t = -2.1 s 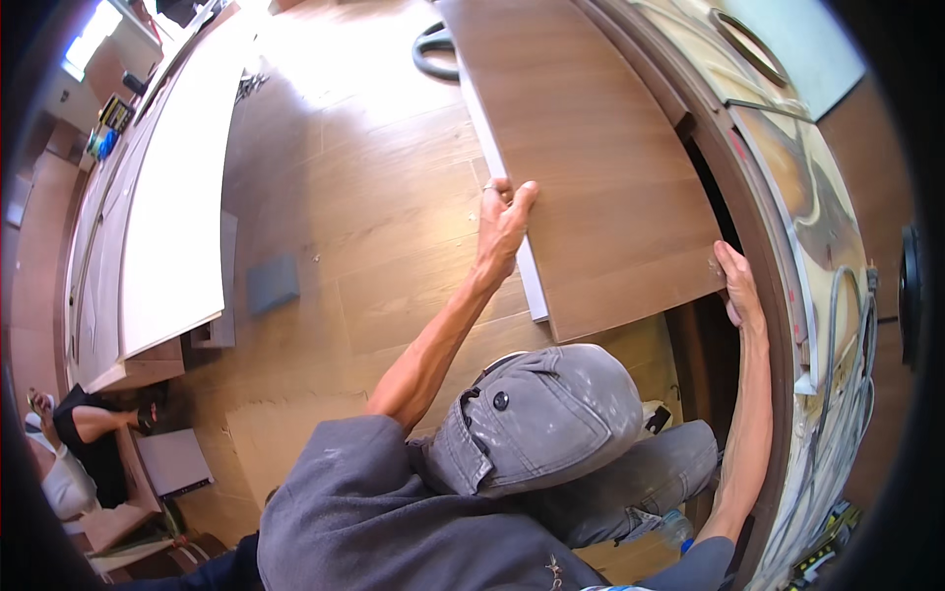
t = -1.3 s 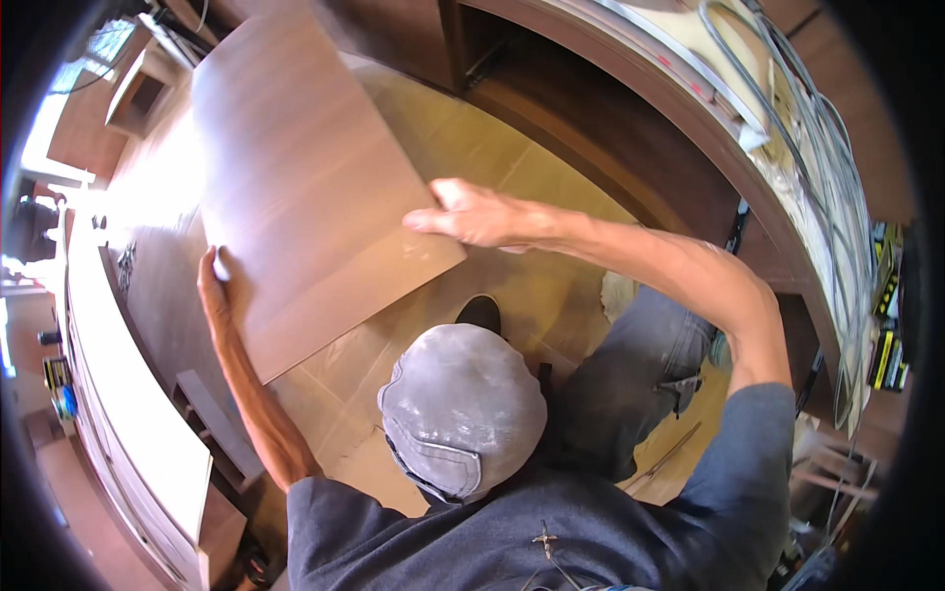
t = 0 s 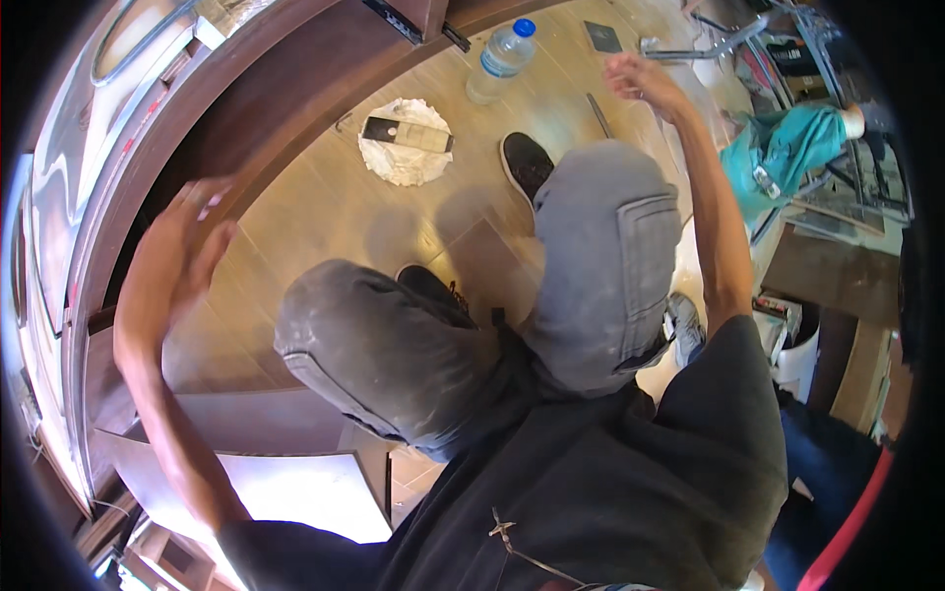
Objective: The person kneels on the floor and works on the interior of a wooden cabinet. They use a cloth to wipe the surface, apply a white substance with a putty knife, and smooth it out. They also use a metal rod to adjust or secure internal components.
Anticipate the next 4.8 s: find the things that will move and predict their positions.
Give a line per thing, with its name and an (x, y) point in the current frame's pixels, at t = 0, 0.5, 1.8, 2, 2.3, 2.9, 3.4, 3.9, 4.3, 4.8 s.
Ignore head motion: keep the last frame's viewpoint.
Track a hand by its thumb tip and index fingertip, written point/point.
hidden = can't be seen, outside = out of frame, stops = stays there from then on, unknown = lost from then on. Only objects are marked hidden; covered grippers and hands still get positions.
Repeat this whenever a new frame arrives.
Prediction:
plastic water bottle with blue cap: (501, 61) (493, 56) (568, 47) stops
long metal file with wooden handle: (600, 118) (600, 118) (609, 135) (611, 133) (558, 160) (419, 75) (411, 90) (394, 109) (410, 99) (420, 103)
left hand: (223, 226)/(222, 182) (313, 231)/(314, 205) (368, 140)/(361, 145) (379, 130)/(372, 136) (379, 146)/(371, 146) (406, 169)/(402, 153) (361, 55)/(358, 49) (356, 70)/(352, 65) (360, 81)/(360, 70) (370, 87)/(361, 65)
right hand: (612, 63)/(605, 65) (475, 76)/(510, 47) (610, 170)/(617, 163) (614, 167)/(617, 164) (566, 200)/(565, 201) (438, 106)/(439, 103) (418, 121)/(425, 114) (409, 126)/(409, 131) (428, 113)/(432, 105) (431, 120)/(435, 120)

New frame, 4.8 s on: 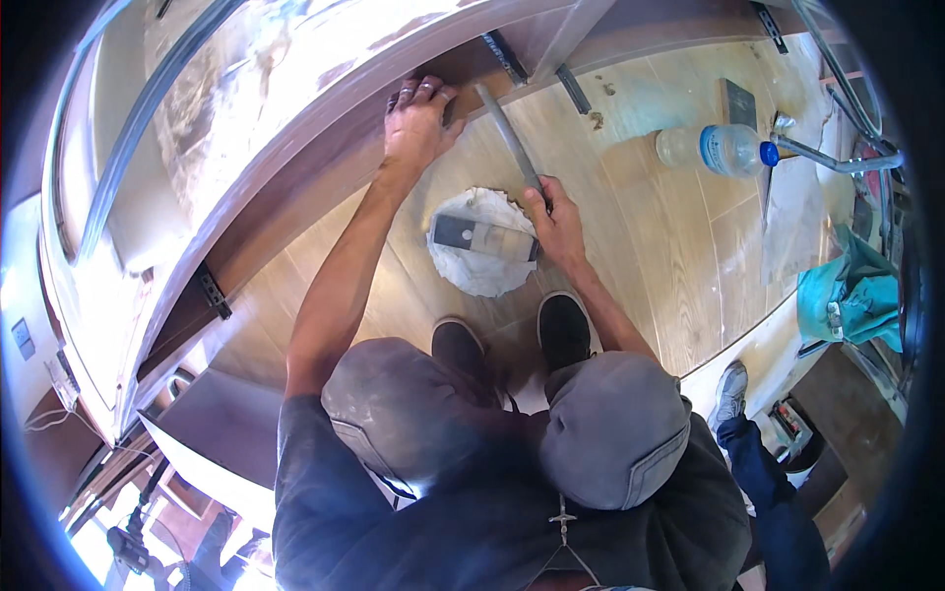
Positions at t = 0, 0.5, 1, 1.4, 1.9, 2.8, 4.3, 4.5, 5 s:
long metal file with wooden handle: (521, 158) (588, 196) (561, 193) stops
crumpled white cloth: (483, 244) (483, 244) (477, 250) (487, 219) (447, 199) (485, 140) (433, 168) (453, 154) (412, 177)
flat rectangular scraper blade: (484, 238) (484, 238) (487, 270) (424, 289) stops
left hand: (464, 122)/(456, 90) (484, 245)/(493, 214) (479, 281)/(482, 273) (482, 242)/(471, 198) (454, 186)/(435, 145) (340, 166)/(309, 131) (335, 166)/(306, 130) (335, 172)/(299, 130) (340, 170)/(309, 131)
right hand: (529, 192)/(534, 184) (597, 227)/(608, 211) (512, 228)/(516, 209) (498, 200)/(499, 190) (442, 164)/(448, 133) (521, 108)/(535, 106) (461, 127)/(472, 131) (484, 113)/(494, 119) (441, 134)/(451, 143)

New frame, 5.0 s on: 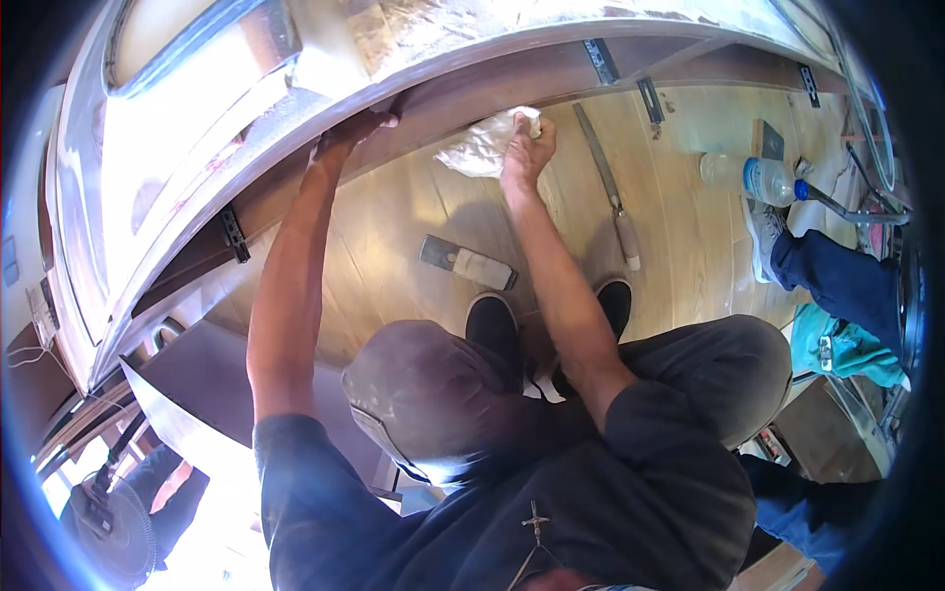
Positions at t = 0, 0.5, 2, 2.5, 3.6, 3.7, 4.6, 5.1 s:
crumpled white cloth: (486, 143) (522, 132) (369, 197) (378, 196) (419, 205) (417, 203) (331, 214) (297, 234)
left hand: (398, 127)/(367, 83) (395, 128)/(365, 86) (394, 112)/(378, 91) (401, 137)/(392, 111) (405, 188)/(410, 190) (399, 184)/(407, 187) (300, 210)/(298, 215) (267, 235)/(269, 231)
right hand: (514, 110)/(519, 121) (556, 102)/(567, 110) (386, 162)/(397, 165) (363, 174)/(372, 169) (453, 171)/(454, 165) (462, 167)/(462, 163) (498, 154)/(497, 153) (497, 148)/(497, 150)

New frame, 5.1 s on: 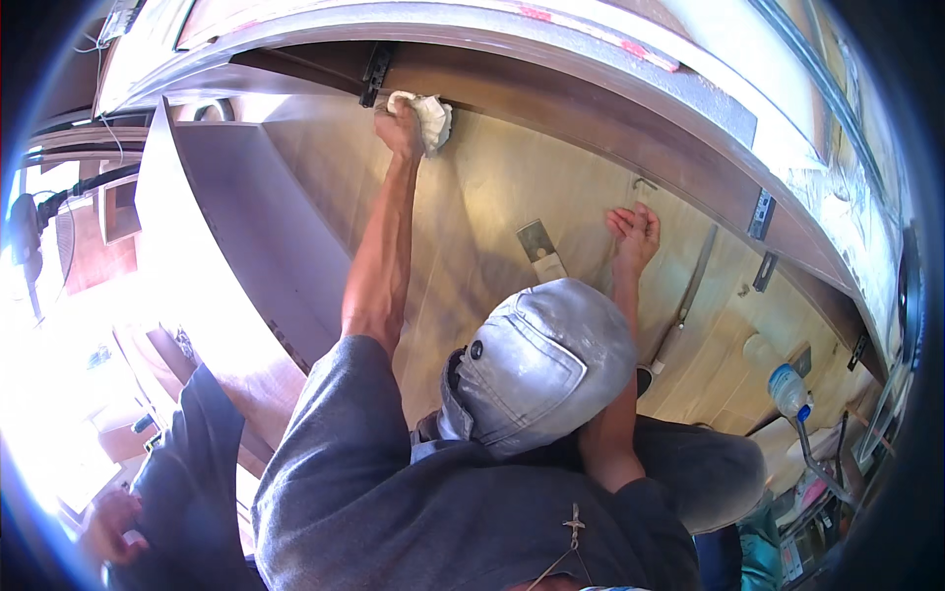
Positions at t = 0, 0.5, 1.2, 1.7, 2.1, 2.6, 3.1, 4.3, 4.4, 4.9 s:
brown wooden drawer: (236, 254) (236, 254) (236, 254) (252, 282) (268, 276) (276, 264) (245, 286) (364, 170) stops
crumpled white cloth: (425, 121) (473, 130) (574, 152) (566, 158) (558, 167) (559, 175) (581, 171) (570, 226) (585, 238) (585, 238)
left hand: (401, 98)/(404, 97) (450, 102)/(457, 100) (409, 203)/(402, 179) (262, 392)/(261, 378) (301, 389)/(301, 369) (323, 322)/(307, 317) (305, 327)/(305, 311) (528, 197)/(543, 179) (587, 190)/(604, 170) (660, 186)/(673, 173)
right hand: (642, 205)/(638, 205) (609, 197)/(609, 195) (545, 192)/(543, 183) (551, 191)/(550, 182) (554, 186)/(554, 177) (559, 169)/(562, 158) (565, 194)/(569, 178) (582, 191)/(593, 177) (645, 221)/(655, 215) (679, 317)/(686, 320)

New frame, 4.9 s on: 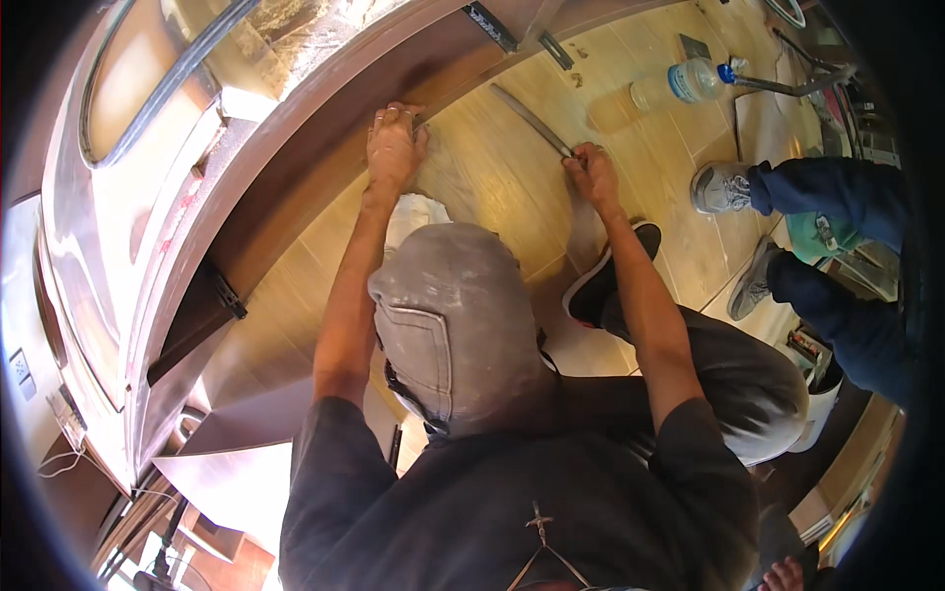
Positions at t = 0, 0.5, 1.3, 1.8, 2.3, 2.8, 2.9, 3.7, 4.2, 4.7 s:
long metal file with wooden handle: (546, 133) (487, 132) (468, 108) (474, 107) (491, 104) (494, 90) (493, 83) (501, 92) (498, 68) (514, 73)
left hand: (421, 125)/(415, 106) (407, 63)/(403, 60) (399, 70)/(411, 58) (402, 73)/(413, 61) (418, 87)/(422, 80) (421, 81)/(425, 77) (421, 75)/(426, 70) (429, 73)/(436, 68) (428, 62)/(430, 56) (439, 53)/(445, 45)
right hand: (567, 160)/(577, 153) (517, 162)/(527, 150) (487, 135)/(492, 125) (494, 127)/(501, 120) (504, 129)/(512, 123) (506, 117)/(513, 114) (507, 111)/(512, 106) (515, 112)/(520, 108) (510, 99)/(517, 96) (522, 100)/(530, 93)

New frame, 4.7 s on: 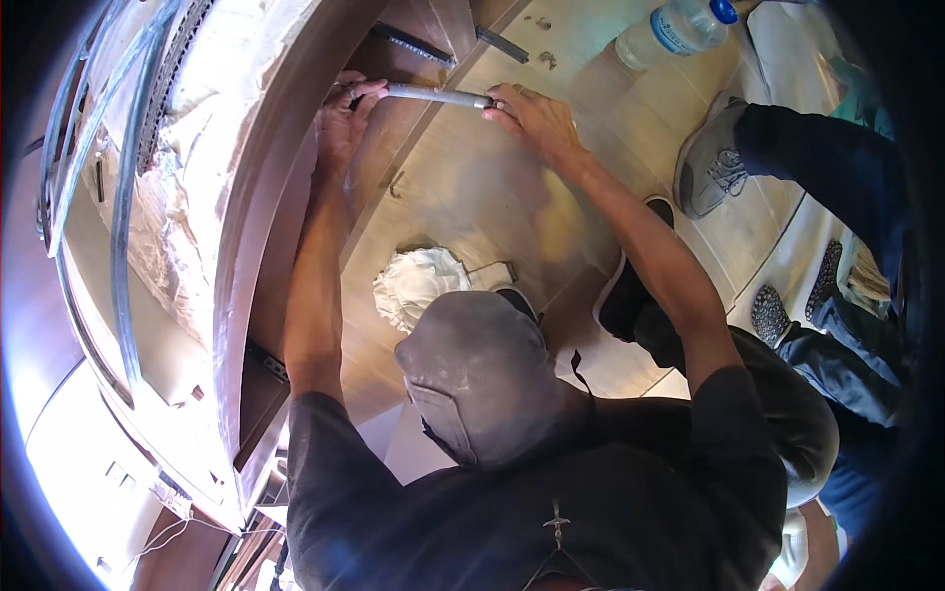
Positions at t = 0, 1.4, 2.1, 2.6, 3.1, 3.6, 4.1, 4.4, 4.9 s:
long metal file with wooden handle: (461, 99) (483, 85) (489, 91) (480, 81) (451, 100) (542, 146) (495, 79) stops
left hand: (382, 93)/(383, 83) (398, 87)/(399, 79) (404, 94)/(405, 85) (401, 91)/(402, 82) (354, 112)/(351, 101) (378, 186)/(372, 172) (403, 88)/(397, 79) (394, 87)/(392, 80) (392, 85)/(393, 78)
right hand: (491, 112)/(498, 99) (514, 102)/(520, 90) (521, 98)/(527, 86) (514, 100)/(525, 89) (491, 121)/(501, 109) (584, 158)/(588, 144) (531, 89)/(541, 83) (528, 91)/(535, 80) (525, 87)/(532, 79)

